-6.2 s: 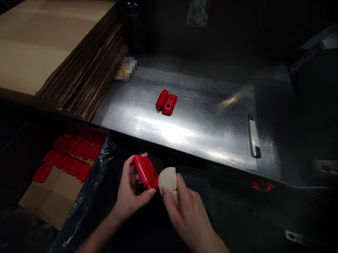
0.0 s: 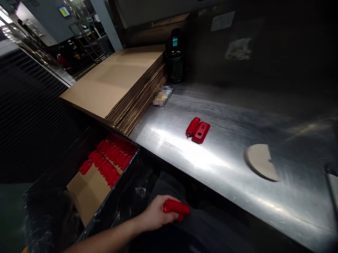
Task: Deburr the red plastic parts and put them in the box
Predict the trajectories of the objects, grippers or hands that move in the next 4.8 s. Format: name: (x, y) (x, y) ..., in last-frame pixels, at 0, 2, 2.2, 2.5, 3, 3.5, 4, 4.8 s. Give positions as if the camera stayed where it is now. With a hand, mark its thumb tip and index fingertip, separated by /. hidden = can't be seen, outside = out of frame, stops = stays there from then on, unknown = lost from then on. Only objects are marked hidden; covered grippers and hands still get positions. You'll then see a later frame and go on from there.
red plastic part: (176, 209) (92, 190) (91, 182) (90, 179) (89, 171) stops
red plastic part: (198, 130) (198, 130) (198, 130) (198, 130) (198, 130) (198, 143) (214, 228) (194, 252)
white utility knife: (334, 188) (334, 188) (334, 188) (334, 188) (334, 188) (334, 188) (334, 188) (268, 219)
left hand: (182, 221)/(184, 211) (91, 183)/(89, 185) (91, 176)/(87, 176) unknown

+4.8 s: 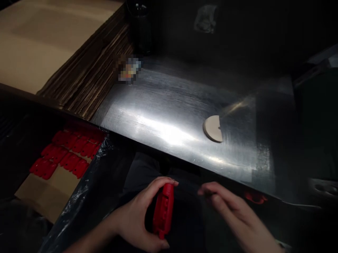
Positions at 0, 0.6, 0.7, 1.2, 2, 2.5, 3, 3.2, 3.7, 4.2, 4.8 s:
red plastic part: (164, 209) (161, 220) (162, 221) (163, 223) (164, 223) (165, 214) (160, 205) (160, 203) (159, 201) (158, 199) (158, 194)
white utility knife: (214, 174) (176, 201) (177, 202) (180, 205) (188, 204) (193, 203) (188, 201) (186, 200) (182, 196) (177, 198) (181, 199)
left hand: outside/(173, 182) outside/(170, 186) outside/(171, 187) outside/(175, 189) outside/(179, 194) (168, 249)/(177, 186) (158, 252)/(162, 177) (154, 252)/(162, 176) (145, 234)/(159, 172) (142, 225)/(159, 171) (146, 220)/(159, 167)
right hand: (211, 191)/(203, 195) (174, 200)/(174, 217) (174, 201)/(174, 217) (180, 207)/(177, 219) (181, 207)/(184, 230) (180, 196)/(178, 200) (191, 192)/(178, 193) (184, 196)/(174, 197) (184, 193)/(177, 206) (176, 190)/(175, 213) (168, 193)/(170, 204)

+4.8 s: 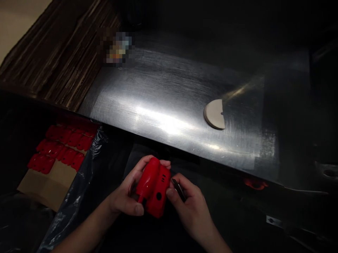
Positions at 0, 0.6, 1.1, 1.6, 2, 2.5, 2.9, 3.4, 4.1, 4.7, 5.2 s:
red plastic part: (154, 187) (151, 174) (150, 172) (151, 179) (155, 180) (159, 172) (159, 182) (157, 193) (154, 192) (151, 190) (149, 184)
white utility knife: (178, 190) (173, 177) (171, 169) (172, 172) (174, 173) (177, 168) (178, 178) (177, 188) (174, 187) (172, 185) (169, 181)
left hand: (139, 217)/(155, 159) (140, 204)/(151, 151) (140, 196)/(152, 148) (138, 201)/(153, 153) (143, 199)/(157, 153) (149, 190)/(159, 149) (144, 202)/(160, 153) (134, 213)/(158, 160) (133, 214)/(156, 159) (132, 210)/(155, 158) (130, 201)/(153, 155)
right hand: (164, 185)/(168, 195) (162, 173)/(165, 182) (165, 167)/(163, 180) (168, 172)/(165, 185) (170, 173)/(168, 186) (173, 167)/(172, 181) (177, 176)/(175, 196) (176, 186)/(175, 207) (171, 187)/(171, 205) (168, 185)/(167, 202) (165, 181)/(165, 198)

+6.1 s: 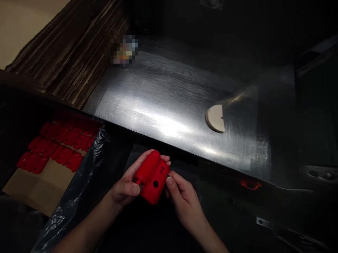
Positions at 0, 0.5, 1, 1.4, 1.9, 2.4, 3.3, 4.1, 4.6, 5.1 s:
red plastic part: (152, 177) (146, 170) (155, 172) (173, 177) (180, 185) (157, 191) (150, 178) (162, 190) (160, 197) (147, 162)
beige half-round pad: (215, 118) (215, 118) (215, 118) (215, 118) (215, 118) (215, 118) (215, 118) (215, 118) (215, 118) (208, 118)
white utility knife: (169, 176) (162, 169) (172, 171) (190, 175) (196, 180) (181, 187) (257, 118) (248, 124) (246, 129) (256, 138)
left hand: (138, 189)/(156, 152) (132, 181)/(150, 147) (143, 184)/(157, 148) (164, 191)/(172, 152) (171, 209)/(177, 157) (133, 216)/(157, 159) (151, 219)/(144, 152) (170, 231)/(164, 164) outside/(157, 161) (149, 179)/(139, 146)
right hand: (166, 175)/(166, 193) (160, 169)/(162, 187) (168, 171)/(169, 189) (182, 174)/(181, 192) (188, 178)/(187, 196) (174, 182)/(172, 201) (249, 116)/(246, 113) (239, 121)/(241, 116) (233, 122)/(234, 119) (197, 123)/(206, 124)

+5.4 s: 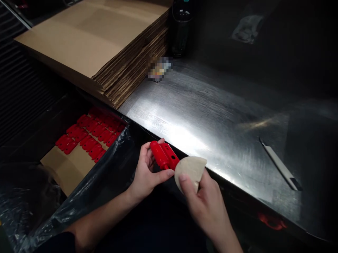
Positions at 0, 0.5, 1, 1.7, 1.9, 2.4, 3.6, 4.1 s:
red plastic part: (164, 156) (164, 157) (165, 159) (167, 160) (165, 160) (165, 159) (164, 163) (165, 164)
left hand: (174, 170)/(156, 144) (178, 179)/(155, 145) (179, 180)/(158, 148) (180, 182)/(159, 148) (179, 181)/(158, 147) (179, 180)/(158, 148) (177, 186)/(156, 149) (178, 187)/(158, 150)
right hand: (184, 170)/(184, 173) (182, 168)/(183, 180) (181, 172)/(180, 183) (184, 168)/(184, 181) (182, 169)/(183, 181) (182, 170)/(182, 180) (183, 172)/(184, 184) (181, 177)/(181, 190)

